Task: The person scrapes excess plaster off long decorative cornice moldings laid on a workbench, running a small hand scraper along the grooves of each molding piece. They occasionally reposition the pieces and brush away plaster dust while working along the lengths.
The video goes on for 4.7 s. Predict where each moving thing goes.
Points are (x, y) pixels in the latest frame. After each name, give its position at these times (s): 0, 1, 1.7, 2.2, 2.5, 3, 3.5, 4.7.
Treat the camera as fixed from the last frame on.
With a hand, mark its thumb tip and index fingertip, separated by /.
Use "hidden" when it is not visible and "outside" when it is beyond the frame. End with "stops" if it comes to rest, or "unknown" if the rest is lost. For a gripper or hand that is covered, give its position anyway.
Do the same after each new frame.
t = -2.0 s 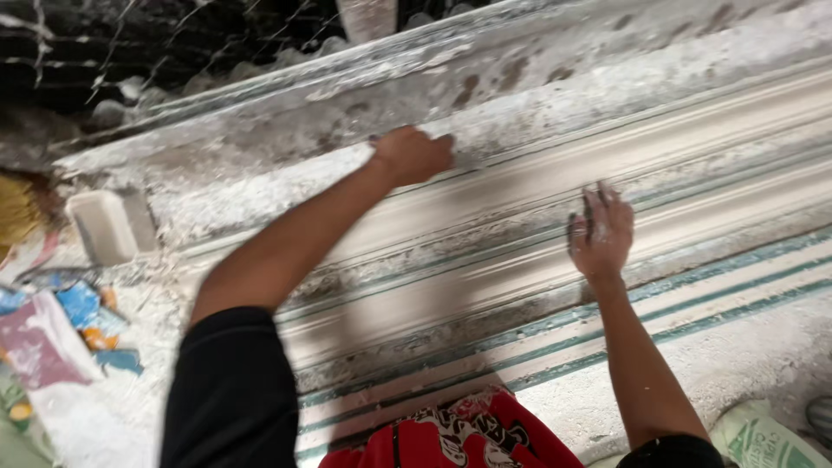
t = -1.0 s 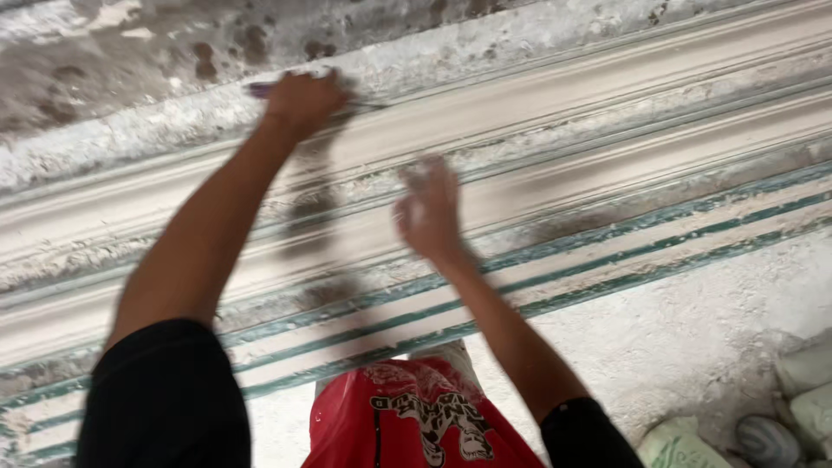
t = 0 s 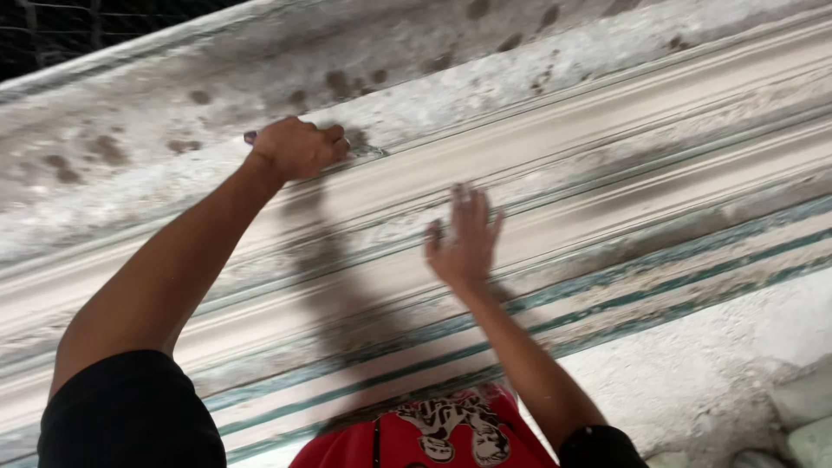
small metal hand scraper with purple handle: (322, 144) (572, 69) (672, 27) (750, 11) (725, 20) outside hidden (507, 449)
left hand: (339, 153)/(348, 147) (586, 81)/(572, 78) (686, 45)/(668, 42) (756, 21)/(752, 19) (739, 29)/(732, 28) outside outside (535, 451)/(500, 447)
right hand: (436, 221)/(458, 184) (658, 134)/(667, 105) (681, 146)/(693, 116) outside outside outside outside (514, 345)/(500, 343)

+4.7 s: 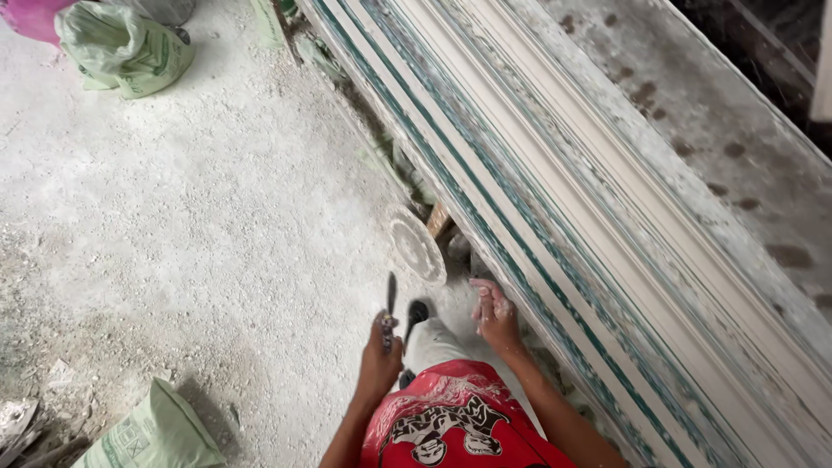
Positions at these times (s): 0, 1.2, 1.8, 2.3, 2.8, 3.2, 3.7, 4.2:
small metal hand scraper with purple handle: (389, 316) (430, 21) (414, 2) (422, 5) outside outside outside (462, 71)
left hand: (398, 339)/(385, 312) (445, 46)/(433, 21) (433, 25)/(421, 11) (435, 12)/outside outside outside outside (447, 68)/(459, 77)
right hand: (481, 293)/(472, 287) (506, 101)/(526, 86) (509, 122)/(524, 109) (507, 121)/(524, 109) (509, 120)/(525, 108) (511, 121)/(528, 107) (506, 128)/(527, 120) (487, 141)/(520, 160)

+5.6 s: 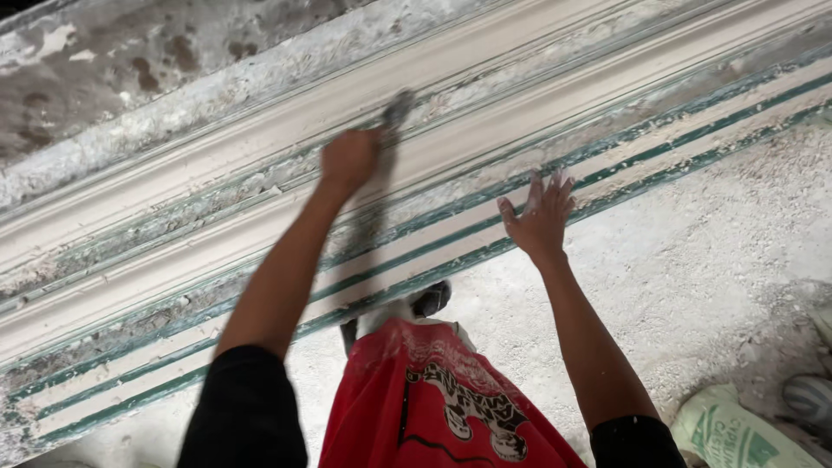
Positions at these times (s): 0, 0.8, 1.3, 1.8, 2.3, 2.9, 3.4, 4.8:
small metal hand scraper with purple handle: (387, 124) (446, 98) (554, 62) (640, 27) (685, 8) (645, 31) (654, 35) outside
left hand: (382, 137)/(382, 138) (438, 121)/(439, 111) (540, 85)/(542, 76) (626, 50)/(624, 47) (673, 35)/(676, 22) (651, 42)/(650, 35) (661, 50)/(659, 42) outside
right hand: (500, 202)/(534, 172) (560, 181)/(561, 164) (650, 123)/(639, 125) (686, 67)/(694, 68) outside outside outside outside

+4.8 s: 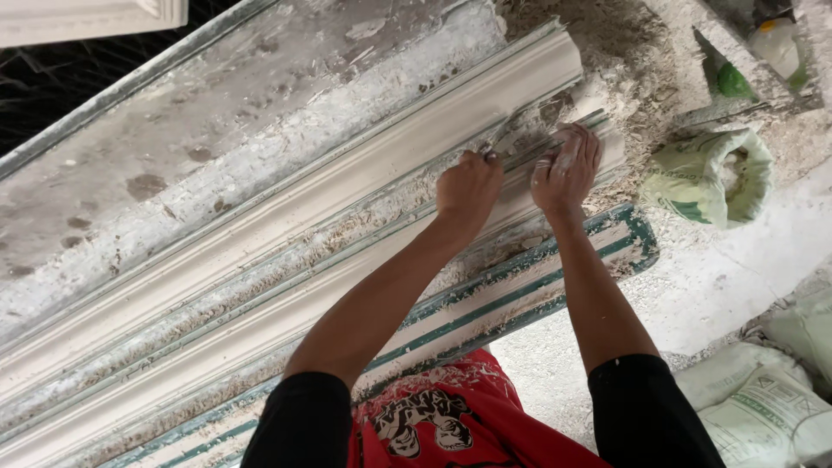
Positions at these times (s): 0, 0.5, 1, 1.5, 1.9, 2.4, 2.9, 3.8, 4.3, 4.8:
small metal hand scraper with purple handle: (491, 143) (540, 115) (550, 131) (436, 219) (298, 366) outside outside outside outside outside
left hand: (496, 172)/(493, 157) (523, 148)/(519, 140) (548, 150)/(539, 140) (425, 246)/(446, 213) (317, 377)/(287, 367) outside outside outside outside outside
right hand: (556, 152)/(561, 131) (549, 147)/(565, 127) (537, 150)/(561, 134) (561, 135)/(565, 113) (458, 173)/(452, 154) outside/(221, 466) outside outside outside outside

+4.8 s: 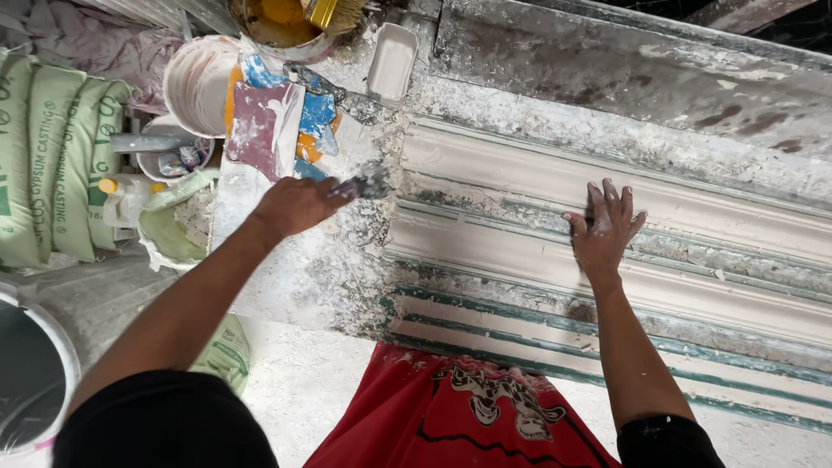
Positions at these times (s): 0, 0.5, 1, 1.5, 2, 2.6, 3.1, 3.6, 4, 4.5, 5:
small metal hand scraper with purple handle: (351, 189) (358, 205) (338, 197) (344, 213) (366, 188) (400, 188) (468, 196) (413, 168) (456, 177) (472, 174) (497, 161)
left hand: (324, 202)/(349, 191) (351, 225)/(363, 210) (335, 218)/(340, 202) (341, 234)/(345, 219) (346, 195)/(362, 188) (389, 200)/(402, 195) (449, 213)/(464, 208) (401, 177)/(428, 164) (452, 190)/(463, 177) (453, 182)/(467, 167) (494, 170)/(493, 166)
right hand: (566, 211)/(590, 190) (530, 192)/(528, 176) (407, 170)/(407, 157) (410, 155)/(417, 143) (563, 193)/(561, 171) (585, 225)/(592, 207) (580, 234)/(585, 214) (446, 226)/(448, 206) (572, 239)/(576, 223) (664, 250)/(683, 237) (653, 253)/(671, 241)

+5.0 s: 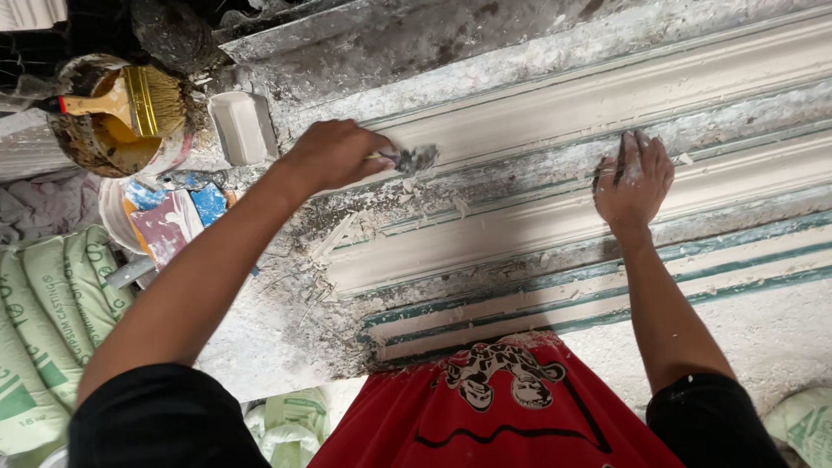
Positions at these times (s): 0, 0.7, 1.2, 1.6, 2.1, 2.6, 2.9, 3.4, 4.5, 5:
small metal hand scraper with purple handle: (395, 157) (394, 167) (405, 165) (447, 162) (522, 138) (566, 124) (493, 134) (556, 110) (670, 96) (794, 56)
left hand: (394, 169)/(396, 163) (395, 175)/(398, 166) (399, 180)/(398, 174) (428, 173)/(441, 158) (496, 148)/(505, 139) (544, 122)/(546, 122) (478, 142)/(493, 126) (548, 114)/(538, 111) (654, 100)/(672, 90) (772, 60)/(784, 52)
right hand: (612, 157)/(628, 134) (608, 162)/(626, 134) (607, 165)/(624, 138) (606, 163)/(621, 138) (600, 158)/(625, 135) (602, 157)/(612, 143) (640, 145)/(653, 127) (708, 128)/(725, 100) (733, 125)/(747, 103) (783, 118)/(807, 94)

